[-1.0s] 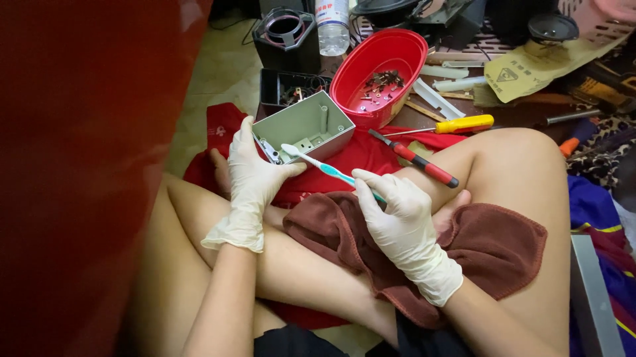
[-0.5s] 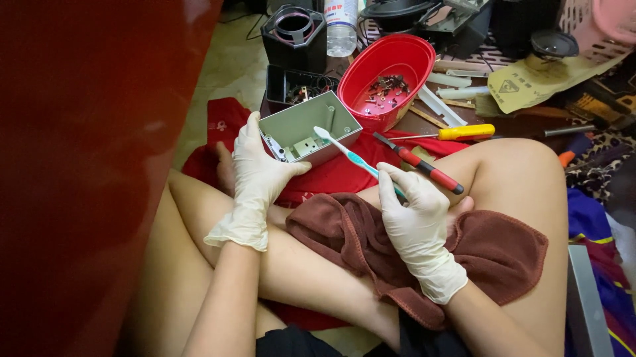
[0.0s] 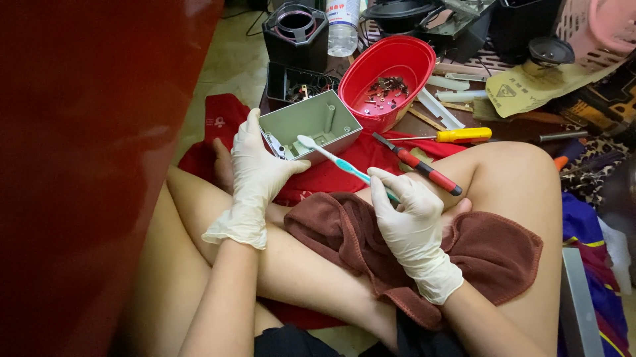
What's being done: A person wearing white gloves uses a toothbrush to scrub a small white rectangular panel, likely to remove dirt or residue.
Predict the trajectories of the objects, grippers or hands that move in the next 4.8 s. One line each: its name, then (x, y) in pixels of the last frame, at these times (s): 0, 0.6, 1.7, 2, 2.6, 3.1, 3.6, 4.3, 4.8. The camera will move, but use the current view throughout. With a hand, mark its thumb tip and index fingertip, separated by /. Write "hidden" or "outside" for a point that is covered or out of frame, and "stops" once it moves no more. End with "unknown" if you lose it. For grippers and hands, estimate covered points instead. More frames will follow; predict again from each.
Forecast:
white and teal toothbrush: (345, 167) (355, 166) (376, 162) (396, 154) (376, 162) (363, 168) (353, 169) (369, 169) (383, 162)
right hand: (375, 180)/(371, 168) (369, 182)/(371, 165) (408, 153)/(389, 159) (428, 149)/(408, 151) (410, 150)/(389, 158) (364, 178)/(367, 158) (357, 186)/(348, 164) (374, 172)/(364, 168) (387, 165)/(381, 166)

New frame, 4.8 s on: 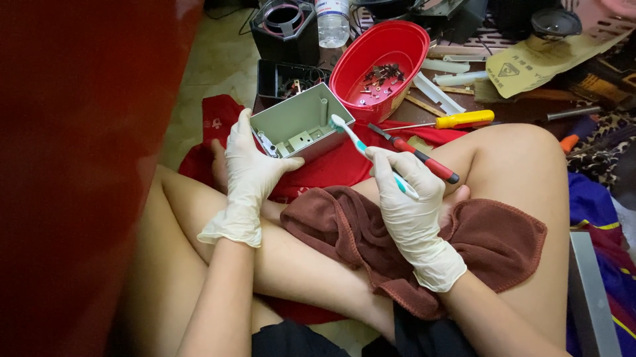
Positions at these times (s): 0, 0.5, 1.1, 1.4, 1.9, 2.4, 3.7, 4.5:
white and teal toothbrush: (371, 155) (374, 155) (346, 170) (374, 153) (377, 150) (375, 146) (388, 96) (391, 96)
right hand: (376, 158)/(369, 159) (381, 157)/(374, 155) (350, 174)/(343, 172) (378, 159)/(375, 147) (381, 156)/(380, 146) (377, 149)/(376, 140) (395, 72)/(402, 73) (402, 73)/(409, 87)

